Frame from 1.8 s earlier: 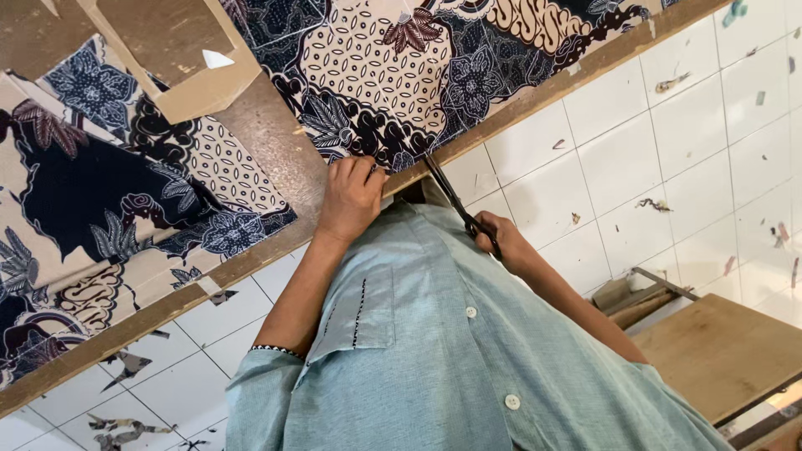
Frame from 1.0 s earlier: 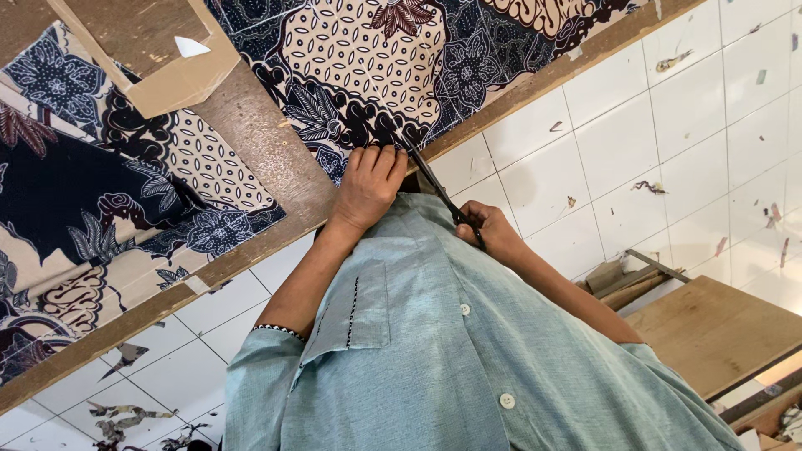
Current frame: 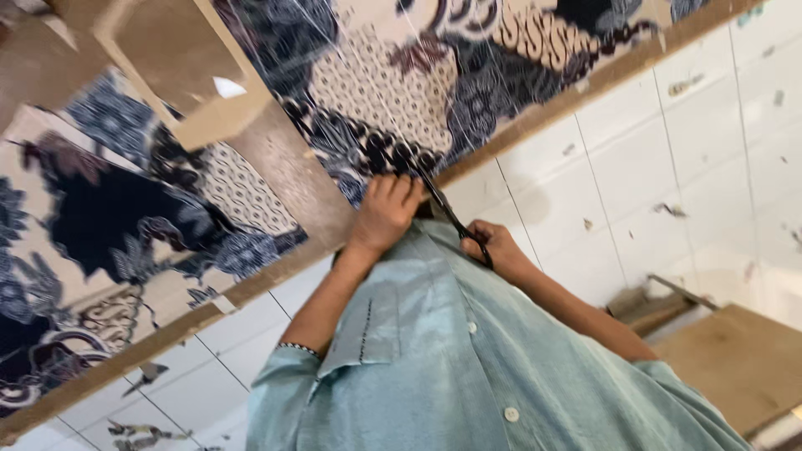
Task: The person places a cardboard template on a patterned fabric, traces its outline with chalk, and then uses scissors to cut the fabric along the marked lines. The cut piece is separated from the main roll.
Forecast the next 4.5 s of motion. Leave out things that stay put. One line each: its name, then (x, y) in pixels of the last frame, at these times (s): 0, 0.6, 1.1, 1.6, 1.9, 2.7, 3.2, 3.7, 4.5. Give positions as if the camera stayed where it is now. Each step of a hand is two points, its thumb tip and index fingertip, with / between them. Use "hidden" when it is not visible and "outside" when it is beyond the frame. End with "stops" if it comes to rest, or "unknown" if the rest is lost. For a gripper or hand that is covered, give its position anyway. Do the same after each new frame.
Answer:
black scissors: (449, 212) (442, 210) (442, 212) (441, 213) (440, 215) (444, 214) (437, 200) (429, 184) (417, 169)
large batik fabric sheet: (432, 75) (447, 59) (423, 75) (421, 83) (419, 83) (419, 87) (420, 84) (427, 79) (432, 74)
right hand: (459, 241)/(468, 246) (452, 239)/(461, 245) (448, 247)/(453, 243) (450, 249)/(450, 240) (448, 250)/(449, 242) (453, 249)/(456, 243) (443, 234)/(449, 233) (435, 214)/(442, 218) (424, 198)/(433, 205)

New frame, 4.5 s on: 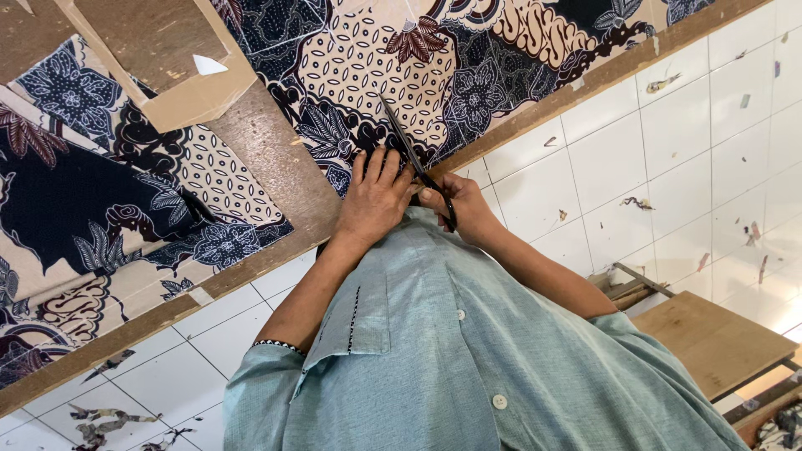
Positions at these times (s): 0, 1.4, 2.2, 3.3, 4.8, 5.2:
black scissors: (415, 162) (380, 96) (370, 54) outside outside outside
large batik fabric sheet: (432, 65) (476, 25) outside outside outside outside
left hand: (412, 191)/(410, 165) (397, 152)/(388, 124) (406, 153)/(396, 127) (409, 144)/(405, 102) (404, 118)/(390, 71) (397, 109)/(387, 60)
right hand: (422, 191)/(430, 199) (385, 113)/(389, 128) (372, 72)/(376, 91) outside outside outside

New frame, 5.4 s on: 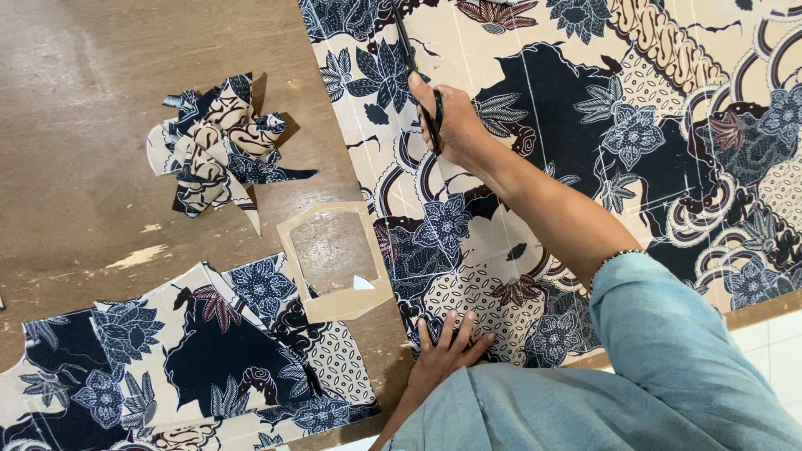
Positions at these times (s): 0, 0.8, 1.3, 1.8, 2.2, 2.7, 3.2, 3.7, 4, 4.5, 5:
black scissors: (412, 70) outside outside outside (536, 248) (642, 391) (641, 352) (639, 277) (637, 264) (678, 250) (676, 294)
large batik fabric sheet: (583, 148) (589, 122) (592, 120) (583, 110) (573, 157) (551, 168) stops
long batik fabric strip: hidden hidden hidden hidden (395, 176) (406, 238) (419, 244) stops
small batik fabric scrap: hidden outside outside outside outside outside outside outside outside outside (226, 147)
left hand: (489, 365)/(491, 332) (485, 362)/(490, 324) (487, 365)/(490, 323) (472, 349)/(483, 320) (469, 347)/(461, 314) (476, 351)/(464, 325) (485, 262)/(484, 245) (436, 48)/(437, 27) (404, 34)/(410, 13) (273, 3)/(273, 6) (289, 170)/(251, 151)
right hand: (413, 73)/(426, 105) outside/(422, 24) outside outside/(405, 8) (539, 275)/(548, 282) (646, 417)/(642, 421) (641, 380)/(638, 377) (634, 308)/(635, 306) (632, 293)/(635, 293) (663, 284)/(665, 283) (667, 326)/(668, 322)

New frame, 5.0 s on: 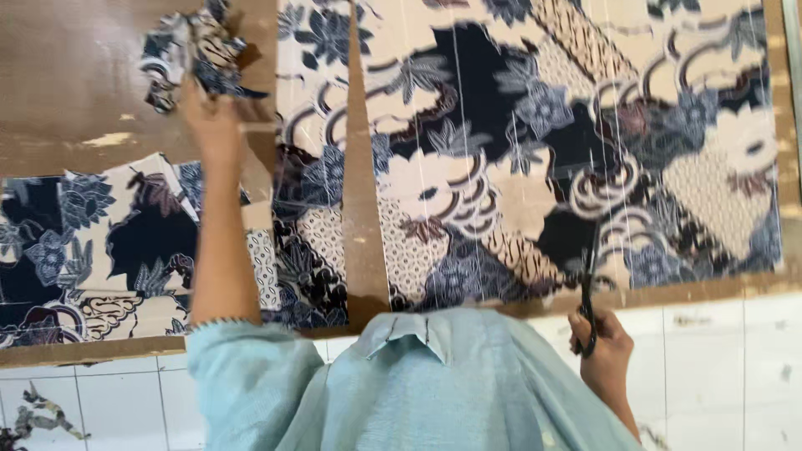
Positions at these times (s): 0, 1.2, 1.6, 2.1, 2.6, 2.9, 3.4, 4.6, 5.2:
black scissors: (586, 288) (505, 347) (504, 346) (502, 343) (499, 323) (498, 309) (497, 307) (494, 299) (488, 280)
large batik fabric sheet: (558, 132) (509, 239) (507, 239) (507, 242) (505, 241) (506, 237) (509, 236) (526, 237) (529, 235)
left hand: (230, 98)/(196, 70) (483, 312)/(482, 297) (482, 309)/(487, 295) (484, 311)/(488, 298) (484, 310)/(491, 298) (483, 311)/(489, 299) (483, 317)/(483, 292) (480, 327)/(494, 301) (481, 331)/(492, 305)
right hand: (574, 319)/(577, 318) (512, 379)/(516, 387) (504, 375)/(510, 380) (504, 376)/(509, 383) (501, 355)/(506, 367) (501, 340)/(505, 355) (500, 332)/(504, 348) (497, 321)/(500, 336) (489, 297)/(492, 311)

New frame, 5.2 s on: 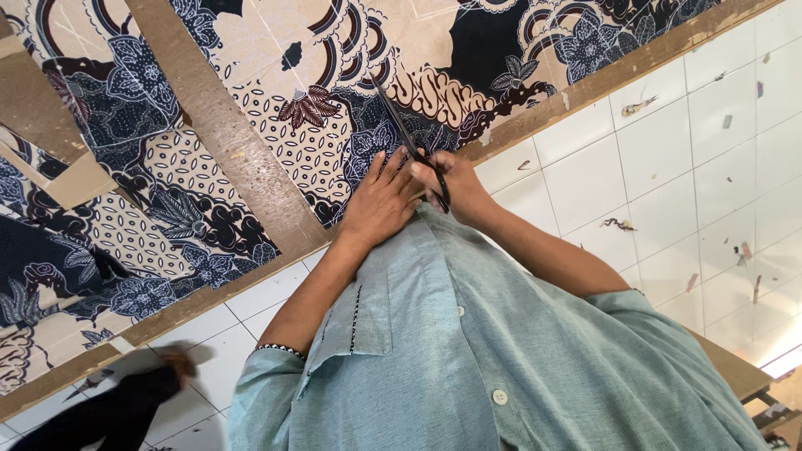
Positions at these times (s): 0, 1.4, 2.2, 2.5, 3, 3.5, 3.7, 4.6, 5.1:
black scissors: (410, 145) (373, 62) outside outside outside outside outside outside outside
large batik fabric sheet: (451, 63) (462, 15) outside outside outside outside outside outside outside
left hand: (420, 203)/(425, 170) (418, 192)/(418, 155) (411, 144)/(410, 109) (410, 147)/(411, 110) (413, 143)/(412, 101) (413, 141)/(412, 95) (410, 141)/(410, 93) (411, 132)/(411, 84) (402, 119)/(412, 83)
right hand: (415, 167)/(424, 180) (375, 76)/(383, 98) (356, 16)/(368, 42) outside/(349, 4) outside outside outside outside outside

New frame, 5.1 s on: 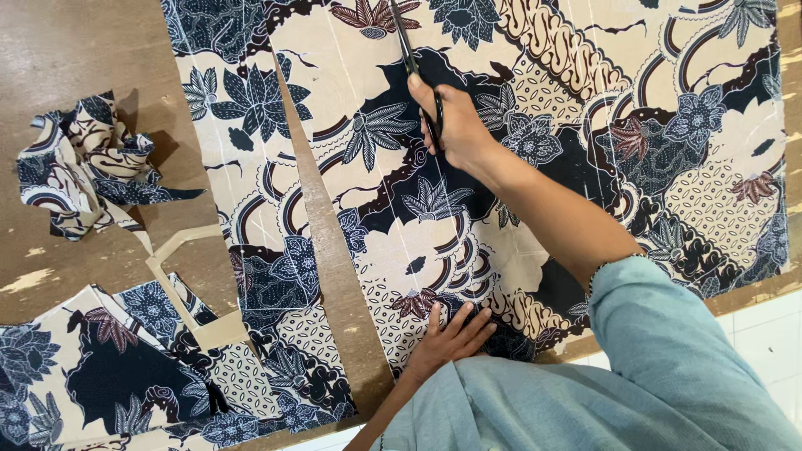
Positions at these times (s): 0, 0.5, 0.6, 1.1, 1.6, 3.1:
black scissors: (411, 65) (406, 22) (403, 8) outside outside (547, 185)
right hand: (413, 78)/(427, 111) (410, 33)/(421, 73) (406, 18)/(416, 61) outside/(409, 21) outside (561, 214)/(562, 217)

